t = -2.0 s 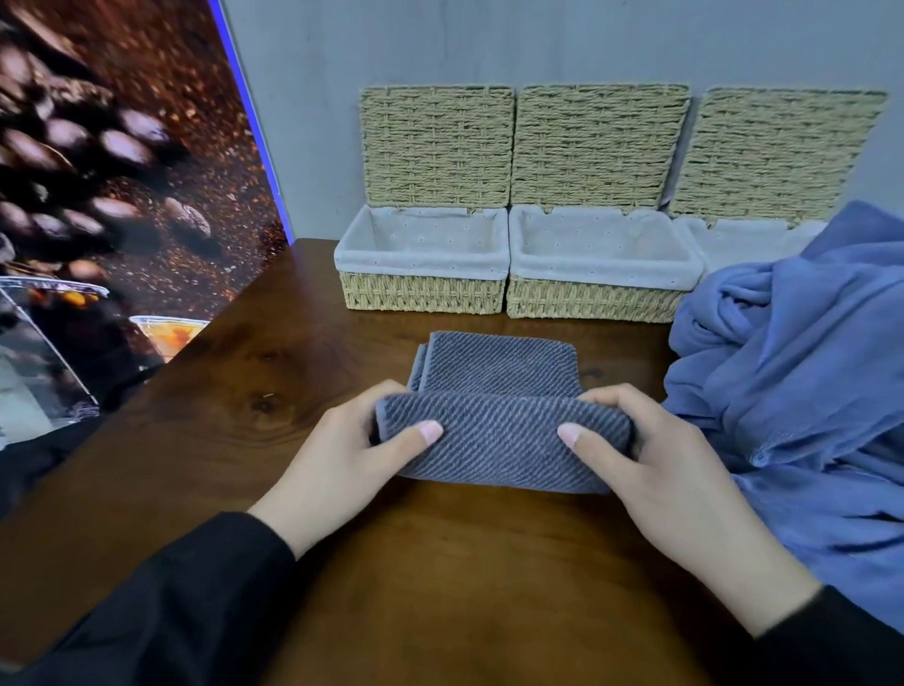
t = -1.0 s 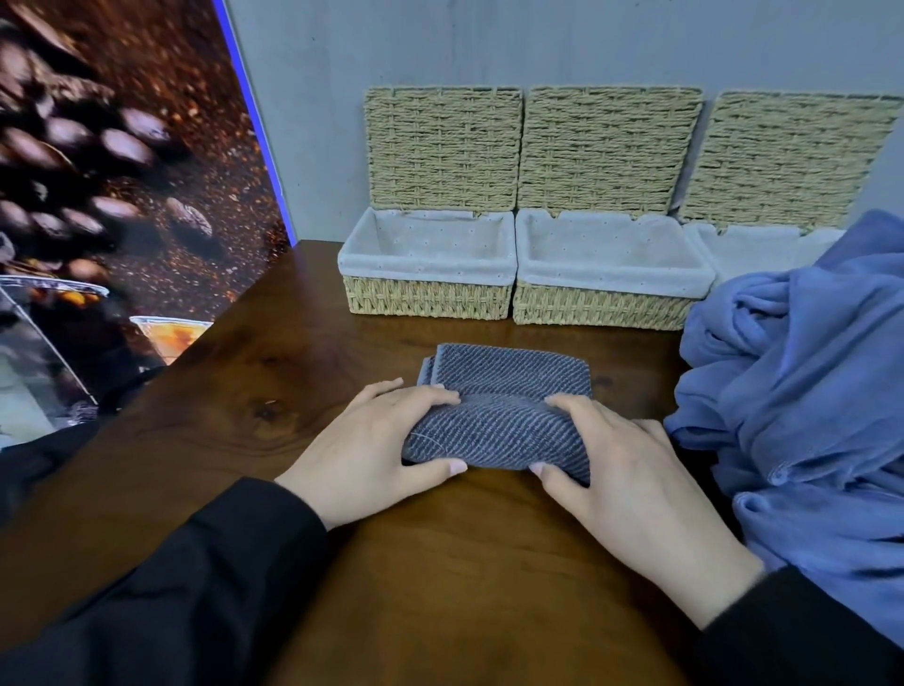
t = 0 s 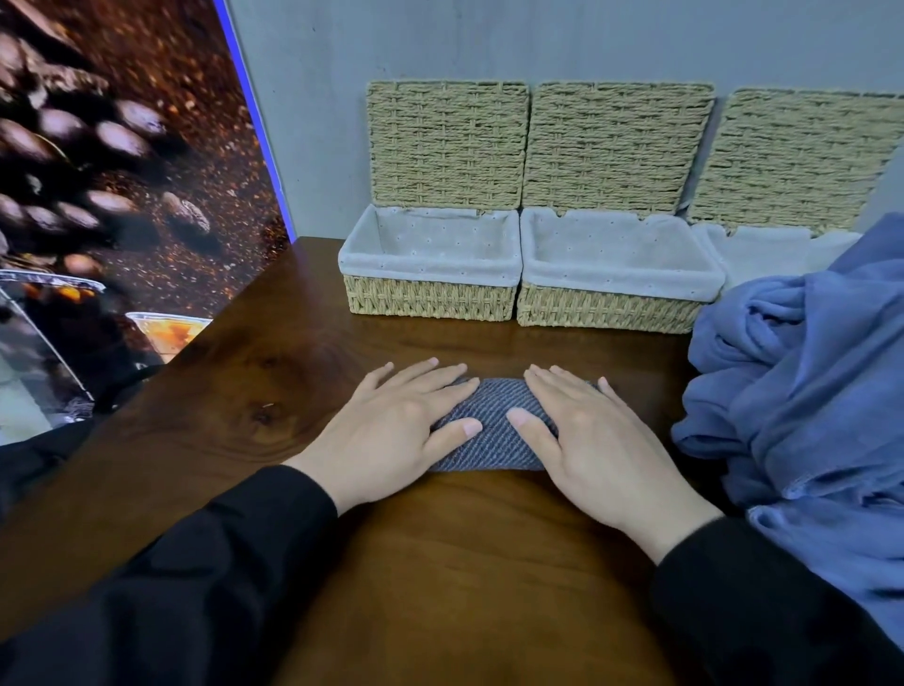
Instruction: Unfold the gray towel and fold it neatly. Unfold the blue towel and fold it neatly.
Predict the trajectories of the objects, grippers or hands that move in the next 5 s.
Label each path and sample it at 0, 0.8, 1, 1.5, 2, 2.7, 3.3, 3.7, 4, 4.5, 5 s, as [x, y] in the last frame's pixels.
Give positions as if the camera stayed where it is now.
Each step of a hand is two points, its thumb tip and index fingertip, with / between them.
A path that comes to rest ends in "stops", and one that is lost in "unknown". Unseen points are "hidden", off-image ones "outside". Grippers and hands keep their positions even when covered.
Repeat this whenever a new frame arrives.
gray striped towel: [494, 421] [459, 383] [393, 343] [382, 309] [387, 307] [385, 325] stops
blue yoga fitness towel: hidden hidden hidden hidden hidden outside [739, 148] [508, 424] [516, 451] [536, 458] [541, 478]
left hand: [475, 420]/[479, 374] [439, 407]/[442, 368] [407, 372]/[419, 343] [410, 341]/[423, 321] [418, 339]/[433, 308] outside/[828, 332] [742, 17]/[783, 42] [471, 329]/[464, 343] [517, 359]/[515, 343] [529, 358]/[539, 324] [547, 368]/[545, 376]
right hand: [519, 409]/[524, 364] [490, 424]/[488, 375] [447, 382]/[438, 338] [431, 358]/[433, 320] [446, 345]/[442, 320] outside [821, 44]/[819, 42] [567, 380]/[562, 354] [568, 377]/[583, 412] [586, 409]/[598, 389] [571, 386]/[560, 385]

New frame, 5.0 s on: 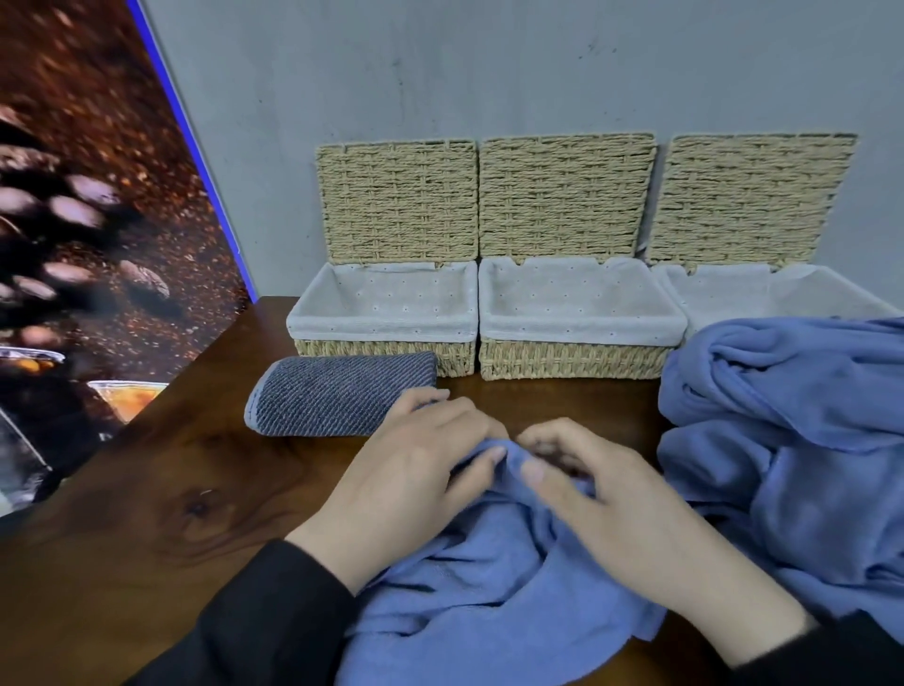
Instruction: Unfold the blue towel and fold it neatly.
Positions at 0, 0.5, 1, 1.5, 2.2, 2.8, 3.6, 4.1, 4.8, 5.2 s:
blue yoga fitness towel: [494, 573] [523, 549] [549, 447] [546, 464] [499, 448] [490, 414] [500, 425] [508, 430] [481, 443] [492, 429]
left hand: [497, 440]/[498, 447] [487, 469]/[500, 456] [365, 241]/[354, 280] [356, 317]/[323, 372] [446, 428]/[453, 446] [341, 417]/[358, 421] [460, 484]/[469, 481] [471, 470]/[484, 429] [338, 419]/[349, 380] [475, 536]/[480, 511]
right hand: [520, 463]/[513, 458] [601, 437]/[595, 417] [854, 227]/[862, 261] [767, 294]/[797, 329] [535, 464]/[519, 426] [614, 348]/[605, 360] [479, 503]/[504, 504] [546, 437]/[561, 409] [522, 466]/[539, 465] [520, 510]/[509, 520]

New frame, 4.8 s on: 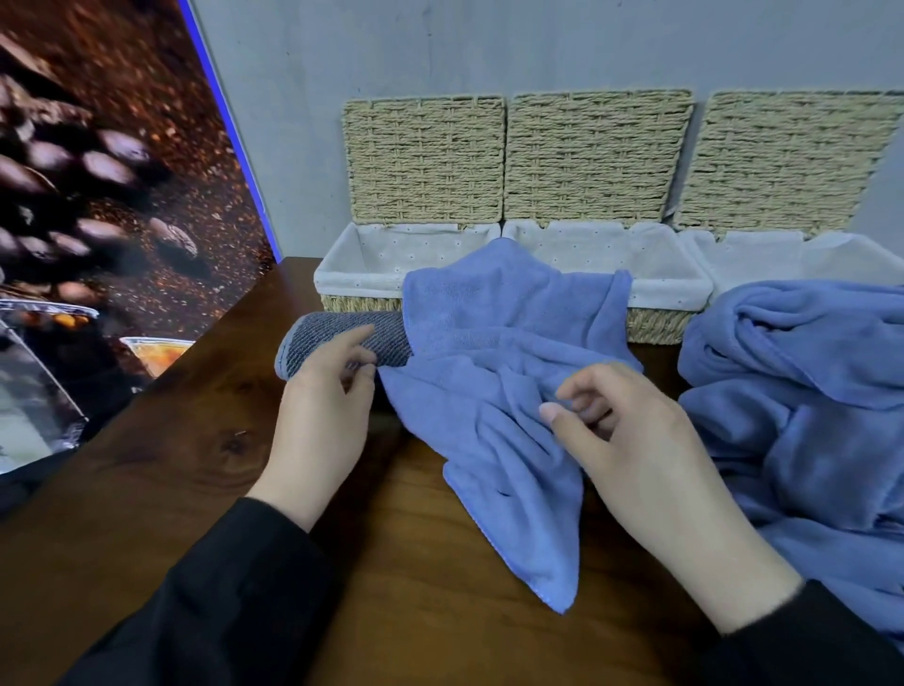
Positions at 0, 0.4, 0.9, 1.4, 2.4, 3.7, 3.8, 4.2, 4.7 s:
blue yoga fitness towel: [501, 396] [513, 383] [515, 373] [518, 378] [526, 225] [485, 489] [485, 489] [485, 489] [499, 419]
left hand: [365, 368]/[376, 332] [495, 476]/[500, 456] [488, 436]/[479, 458] [514, 351]/[500, 365] [187, 57]/[223, 23] [295, 520]/[320, 553] [331, 520]/[349, 523] [391, 462]/[376, 486] [425, 337]/[431, 329]
right hand: [543, 414]/[559, 413] [538, 457]/[527, 465] [523, 493]/[528, 491] [538, 382]/[566, 339] outside/[903, 101] [636, 653]/[686, 647] [607, 592]/[629, 615] [565, 520]/[593, 542] [519, 241]/[519, 235]

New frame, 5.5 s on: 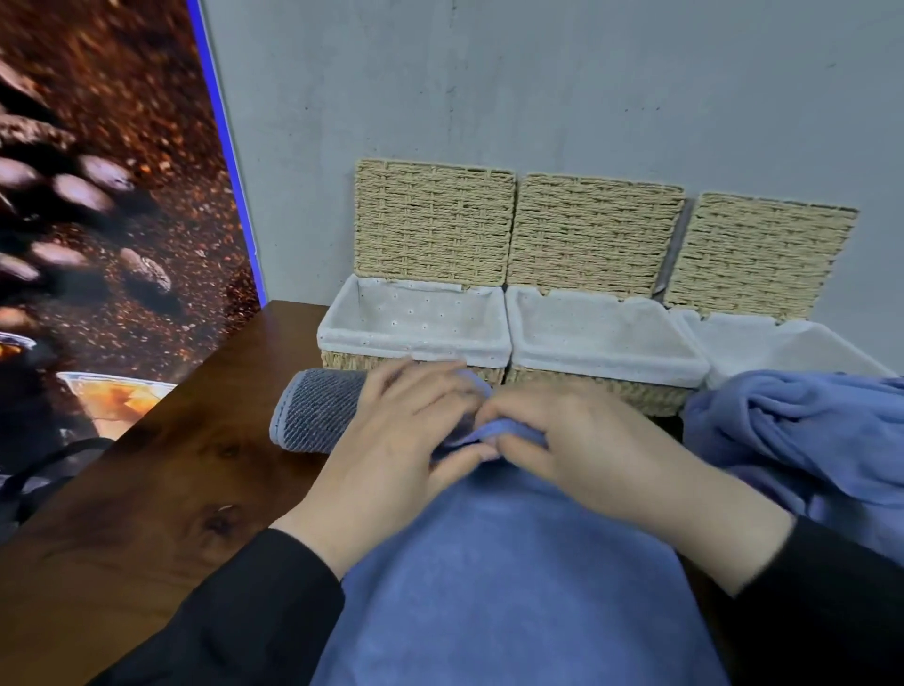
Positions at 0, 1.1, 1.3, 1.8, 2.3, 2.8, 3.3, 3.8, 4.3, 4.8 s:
blue yoga fitness towel: [516, 537] [547, 646] outside [546, 675] [527, 676] [469, 649] [430, 556] [495, 587] [599, 538] [427, 653]
left hand: [490, 436]/[483, 411] [364, 659]/[355, 680] outside outside outside [330, 575]/[313, 636] [152, 372]/[169, 429] [86, 286]/[180, 335] [84, 258]/[183, 253] [256, 409]/[252, 382]
right hand: [489, 443]/[481, 444] outside outside outside outside outside [774, 538]/[783, 520] [899, 537]/outside outside [653, 399]/[657, 357]

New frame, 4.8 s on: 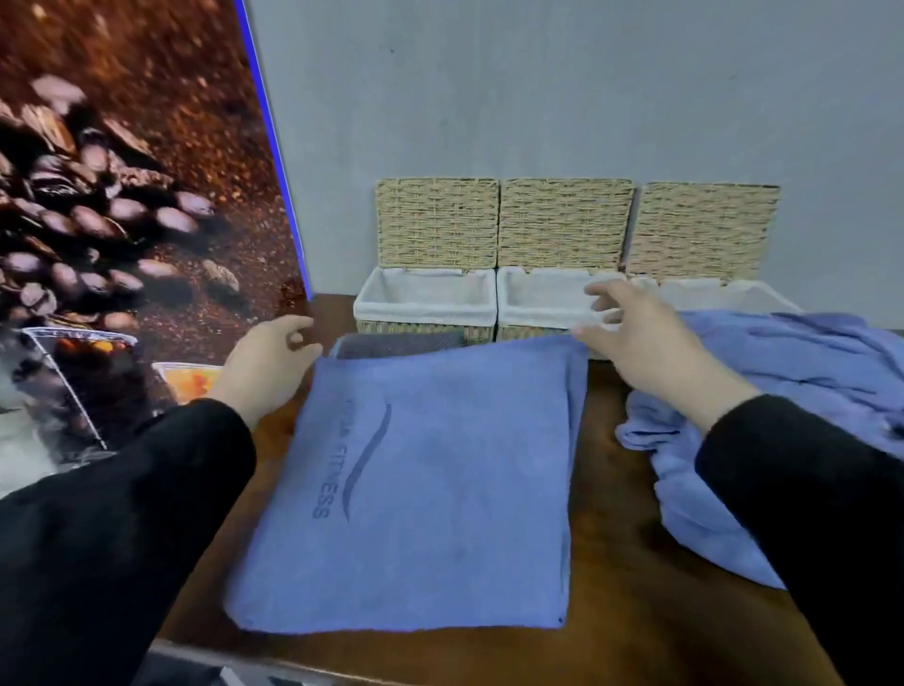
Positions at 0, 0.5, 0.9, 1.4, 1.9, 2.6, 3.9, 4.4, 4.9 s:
blue yoga fitness towel: [431, 488] [433, 498] [443, 491] [449, 497] [447, 502] [449, 480] [441, 464] [520, 491] [518, 483]
left hand: [317, 346]/[313, 332] [488, 478]/[484, 442] [495, 487]/[486, 448] [495, 494]/[487, 452] [530, 611]/[538, 544] [321, 528]/[343, 520] [404, 481]/[422, 454] [477, 483]/[494, 468] [478, 520]/[490, 485]
right hand: [570, 321]/[578, 297] [538, 617]/[569, 590] [602, 584]/[626, 593] [629, 614]/[645, 629] [575, 632]/[570, 618] [594, 555]/[561, 527] [495, 453]/[497, 455] [535, 448]/[544, 437] [603, 572]/[559, 541]

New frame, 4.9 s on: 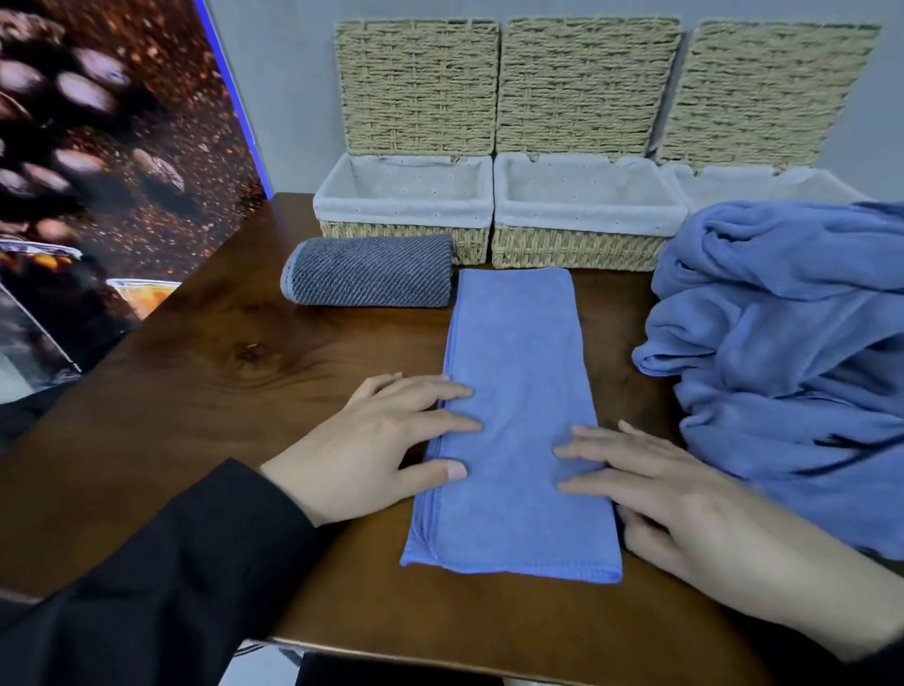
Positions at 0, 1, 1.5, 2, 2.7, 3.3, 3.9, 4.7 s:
blue yoga fitness towel: [514, 417] [525, 430] [514, 382] [507, 387] [510, 372] [487, 375] [493, 375] [412, 339]
left hand: [465, 462]/[481, 419] [462, 449]/[486, 420] [439, 301]/[427, 284] [488, 390]/[496, 338] [491, 440]/[498, 372] [446, 343]/[433, 334] [473, 396]/[487, 340] [360, 301]/[349, 273]
right hand: [610, 514]/[561, 483] [611, 414]/[601, 438] [554, 332]/[570, 321] [532, 387]/[524, 337] [540, 414]/[530, 403] [522, 355]/[534, 338] [510, 425]/[516, 338] [448, 328]/[469, 289]

